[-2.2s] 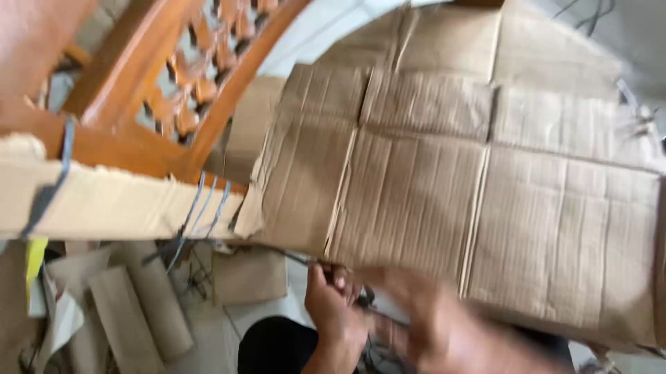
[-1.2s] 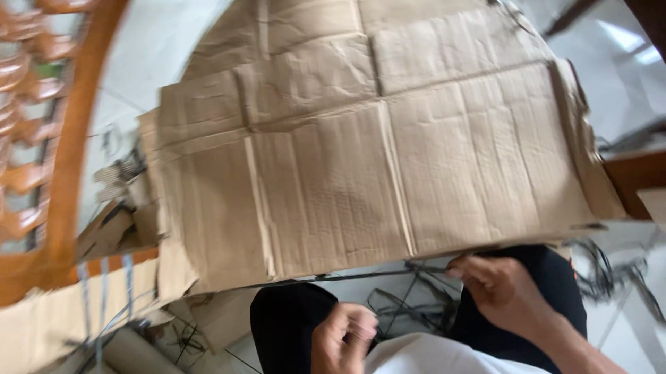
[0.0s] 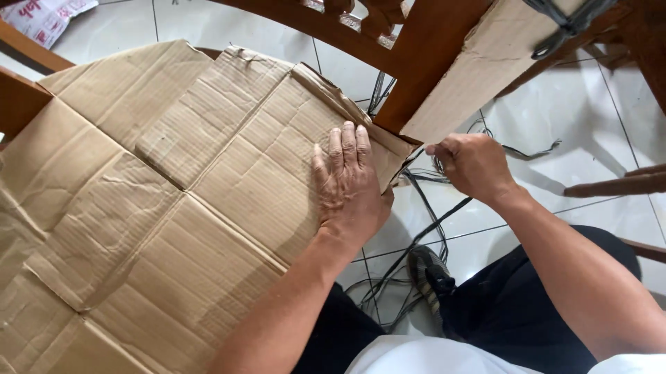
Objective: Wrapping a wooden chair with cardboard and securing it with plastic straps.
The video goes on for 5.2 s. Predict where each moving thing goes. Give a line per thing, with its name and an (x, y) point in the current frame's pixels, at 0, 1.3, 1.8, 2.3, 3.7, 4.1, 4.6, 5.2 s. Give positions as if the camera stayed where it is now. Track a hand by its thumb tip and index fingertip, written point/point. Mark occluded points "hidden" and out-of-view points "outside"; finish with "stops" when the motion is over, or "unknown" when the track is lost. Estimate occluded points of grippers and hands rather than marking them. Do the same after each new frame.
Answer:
long black plastic strap: (442, 203) (518, 146) (543, 101) (517, 111) (435, 169) (430, 152) (442, 147) (455, 138)
left hand: (383, 191)/(361, 129) (384, 165)/(360, 116) (386, 143)/(396, 123) (413, 192)/(413, 194) (434, 182)/(442, 198) (433, 176)/(442, 184) (432, 198)/(418, 184) (337, 179)/(328, 118)
right hand: (434, 148)/(443, 157) (601, 86)/(618, 73) (663, 40)/(664, 35) (620, 34)/(609, 24) (501, 114)/(496, 125) (422, 159)/(409, 177) (437, 139)/(426, 163) (472, 68)/(459, 94)

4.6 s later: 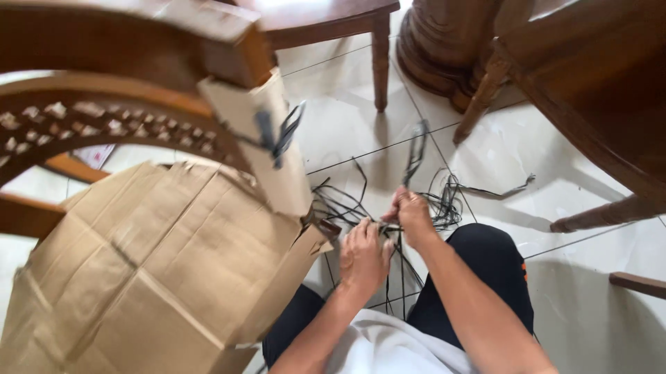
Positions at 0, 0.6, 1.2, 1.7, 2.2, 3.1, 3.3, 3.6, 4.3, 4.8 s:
long black plastic strap: (404, 192) (408, 186) (386, 185) (382, 193) (390, 186) (290, 149) (267, 161) (249, 185) (212, 233) (185, 264)
left hand: (392, 240)/(380, 227) (299, 225)/(288, 175) (326, 242)/(312, 188) (321, 229)/(327, 196) (283, 147)/(265, 135) (190, 179)/(195, 190) (156, 212)/(169, 224) (130, 258)/(145, 263) (78, 327)/(96, 329) (89, 333)/(103, 339)
right hand: (402, 184)/(391, 206) (417, 126)/(406, 149) (383, 127)/(381, 137) (365, 139)/(374, 136) (372, 134)/(380, 131) (372, 121)/(380, 120) (374, 119)/(382, 119) (378, 117)/(386, 117) (448, 116)/(450, 114) (220, 283)/(200, 260)

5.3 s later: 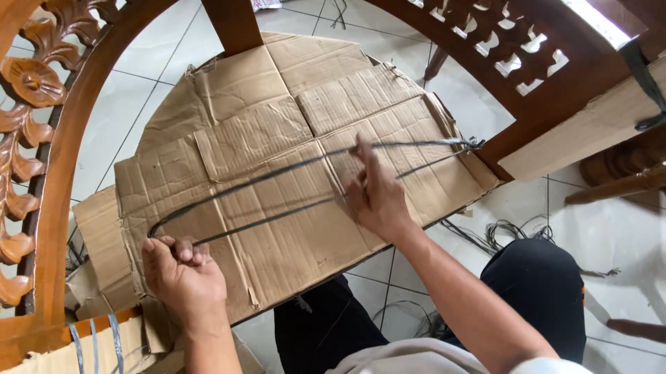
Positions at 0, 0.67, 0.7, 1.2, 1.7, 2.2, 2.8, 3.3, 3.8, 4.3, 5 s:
long black plastic strap: (312, 161) (267, 190) (266, 187) (277, 189) (286, 172) (310, 219) (328, 241) (280, 237) (295, 257) (244, 290) (135, 282)
left hand: (148, 243)/(167, 248) (159, 244)/(175, 252) (158, 245)/(176, 253) (169, 250)/(189, 258) (166, 251)/(190, 265) (180, 247)/(185, 241) (185, 256)/(168, 240) (174, 280)/(182, 249) outside/(232, 350) outside outside/(229, 368)
right hand: (351, 177)/(362, 137) (307, 177)/(297, 174) (312, 172)/(299, 164) (170, 236)/(136, 232) (365, 123)/(367, 135) (361, 209)/(350, 209) (365, 234)/(359, 235) (305, 237)/(303, 232) (223, 280)/(223, 277) (175, 330)/(170, 326) (189, 250)/(191, 249)

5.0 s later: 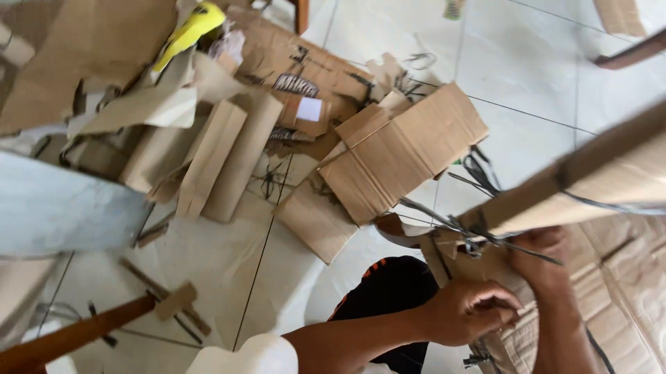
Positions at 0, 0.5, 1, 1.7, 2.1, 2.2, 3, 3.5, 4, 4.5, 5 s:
long black plastic strap: (484, 175) (498, 175) (487, 176) (488, 183) (487, 184) (488, 184) (441, 176) (407, 201) (382, 218) (365, 224) (360, 227)
left hand: (503, 319)/(517, 308) (423, 192)/(407, 172) (466, 151)/(468, 157) (456, 164)/(461, 158) (451, 168)/(456, 160) (452, 167)/(457, 160) (388, 151)/(377, 156) (341, 198)/(340, 189) (316, 223)/(321, 223) (274, 225)/(284, 246) (277, 229)/(284, 244)
right hand: (527, 225)/(527, 225) (525, 222)/(534, 215) (528, 222)/(538, 211) (529, 218)/(540, 201) (528, 221)/(539, 202) (528, 221)/(539, 202) (514, 250)/(532, 234) (528, 264)/(548, 252) (435, 299)/(433, 284) (412, 236)/(401, 234) (411, 237)/(398, 241)

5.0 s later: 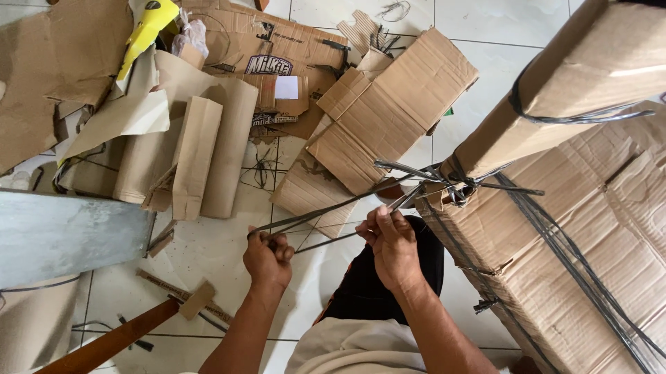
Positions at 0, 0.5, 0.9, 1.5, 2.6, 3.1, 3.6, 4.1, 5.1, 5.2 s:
long black plastic strap: (333, 208) (337, 214) (379, 233) (431, 276) outside outside outside outside outside outside
left hand: (250, 226)/(260, 240) (270, 238)/(269, 243) (310, 256)/(324, 270) (414, 315)/(412, 323) outside outside outside outside outside outside
right hand: (385, 208)/(373, 215) (417, 257)/(408, 264) (479, 320)/(462, 325) outside outside outside outside outside outside outside

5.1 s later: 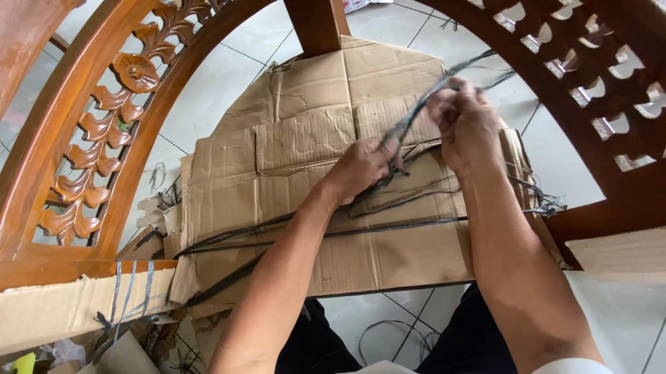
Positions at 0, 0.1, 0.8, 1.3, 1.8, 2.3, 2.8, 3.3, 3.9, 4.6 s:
left hand: (391, 134)/(394, 154) (379, 120)/(388, 149) (354, 107)/(378, 115) (399, 130)/(400, 159) (377, 120)/(394, 134) (370, 114)/(389, 120) (376, 120)/(397, 139) (373, 116)/(395, 126) (382, 126)/(400, 150) (368, 118)/(390, 129)
right hand: (470, 84)/(461, 89) (450, 92)/(448, 104) (401, 130)/(391, 140) (462, 102)/(444, 118) (386, 153)/(391, 170) (419, 132)/(405, 138) (431, 112)/(428, 128) (397, 145)/(391, 153) (439, 113)/(437, 122) (395, 147)/(388, 156)

